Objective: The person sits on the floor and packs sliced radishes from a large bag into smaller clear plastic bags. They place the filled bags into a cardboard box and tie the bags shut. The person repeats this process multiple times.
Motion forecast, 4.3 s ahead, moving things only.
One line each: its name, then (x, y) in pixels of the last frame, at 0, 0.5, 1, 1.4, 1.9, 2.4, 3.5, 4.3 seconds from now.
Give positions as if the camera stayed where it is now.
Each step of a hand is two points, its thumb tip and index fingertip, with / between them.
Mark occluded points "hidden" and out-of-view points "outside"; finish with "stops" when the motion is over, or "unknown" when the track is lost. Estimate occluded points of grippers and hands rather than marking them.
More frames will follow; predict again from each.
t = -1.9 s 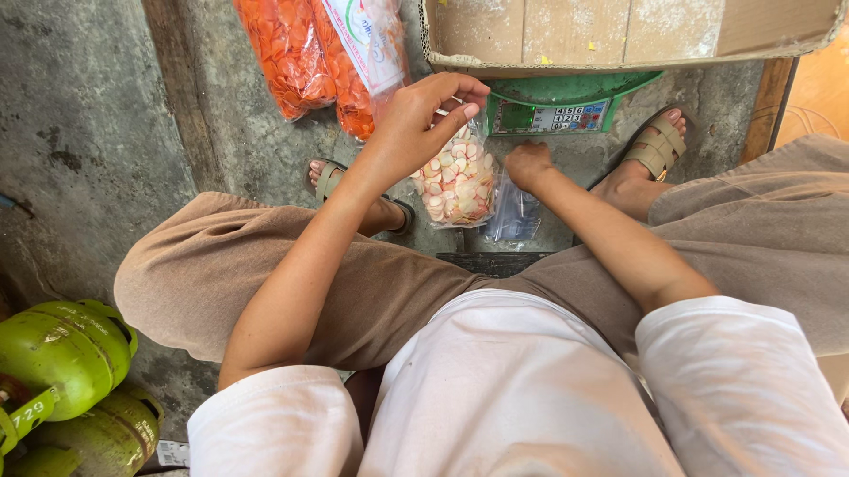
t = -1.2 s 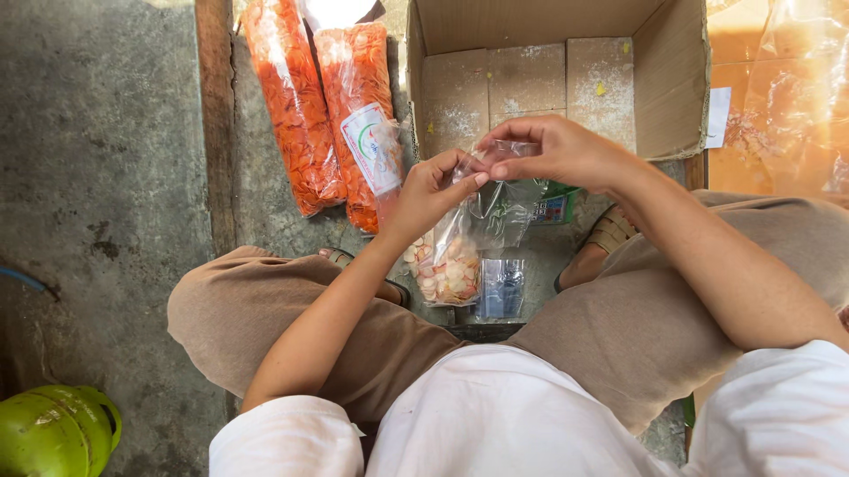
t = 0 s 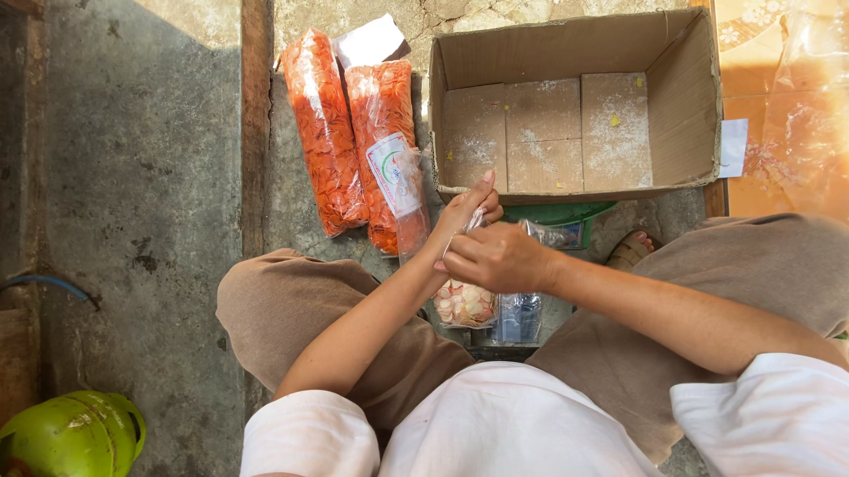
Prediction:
small clear plastic bag: (497, 228) (513, 193) (517, 184) (499, 127) (514, 131) (507, 124) (494, 115) (404, 166)
left hand: (486, 167)/(482, 203) (472, 164)/(483, 196) (493, 171)/(490, 172) (474, 151)/(473, 148) (488, 149)/(473, 153) (485, 140)/(482, 114) (501, 134)/(495, 108) (370, 178)/(387, 162)
right hand: (445, 258)/(463, 249) (483, 144)/(517, 160) (496, 137)/(531, 124) (493, 155)/(502, 151) (524, 124)/(523, 70) (534, 134)/(528, 74) (507, 141)/(503, 135) (453, 253)/(445, 246)

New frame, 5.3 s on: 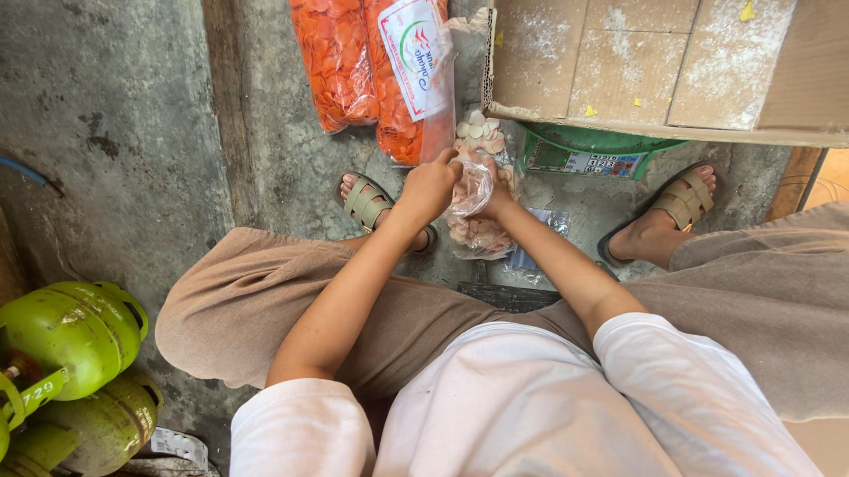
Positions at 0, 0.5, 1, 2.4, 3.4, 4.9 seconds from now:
small clear plastic bag: (468, 183) (482, 162) (481, 154) (481, 162) (490, 169) (479, 157)
handful of pale round slices: hidden (481, 200) (492, 192) (479, 221) (506, 180) (468, 208)
left hand: (447, 180)/(453, 175) (458, 160)/(462, 154) (456, 161)/(462, 140) (460, 155)/(471, 127) (467, 169)/(482, 140) (456, 154)/(467, 123)
right hand: (461, 202)/(457, 166) (479, 197)/(482, 164) (489, 185)/(483, 165) (482, 233)/(451, 218) (498, 171)/(493, 158) (475, 234)/(450, 212)

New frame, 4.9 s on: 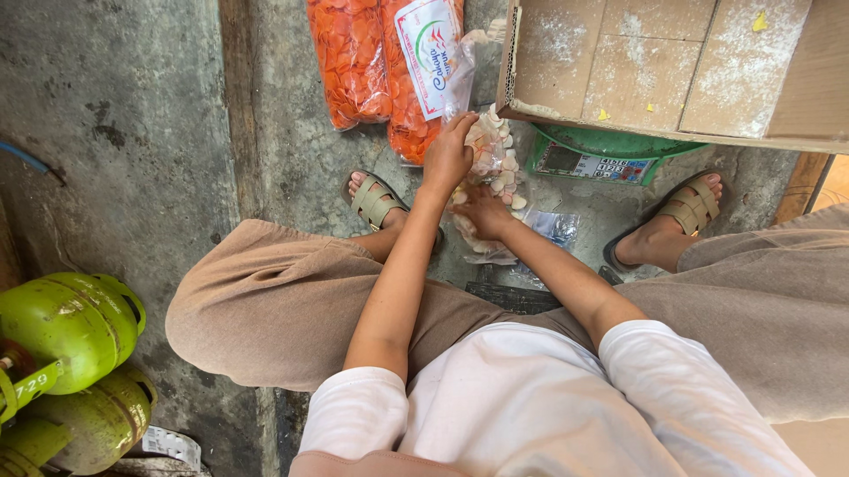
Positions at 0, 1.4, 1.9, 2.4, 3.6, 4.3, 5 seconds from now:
handful of pale round slices: (470, 201) (483, 159) (488, 175) (491, 190) (505, 185) (487, 198) (470, 210)
left hand: (462, 147)/(475, 116) (467, 161)/(477, 135) (461, 159)/(474, 128) (465, 150)/(478, 118) (475, 162)/(486, 123) (466, 160)/(471, 122) (470, 156)/(478, 116)
right hand: (475, 228)/(451, 206) (471, 139)/(471, 139) (504, 175)/(505, 171) (493, 215)/(480, 189) (497, 189)/(492, 179) (509, 180)/(504, 171) (469, 243)/(447, 217)

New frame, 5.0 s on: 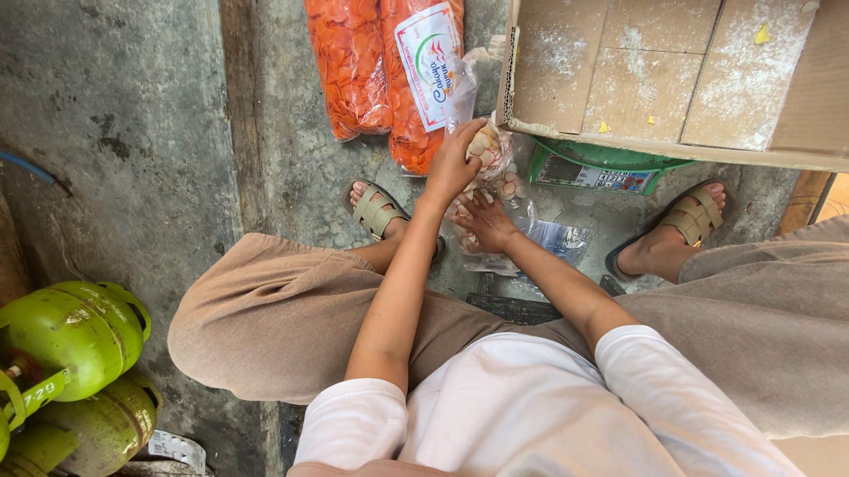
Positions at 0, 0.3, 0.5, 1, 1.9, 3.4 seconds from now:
handful of pale round slices: (475, 212) (490, 200) (495, 186) (509, 180) hidden hidden
left hand: (474, 158)/(482, 119) (474, 158)/(482, 121) (473, 159)/(484, 124) (482, 164)/(491, 134) (478, 168)/(483, 121) (476, 173)/(482, 128)
right hand: (473, 245)/(452, 219) (482, 223)/(471, 214) (492, 199)/(485, 190) (505, 169)/(503, 162) (525, 173)/(523, 154) (505, 194)/(498, 181)

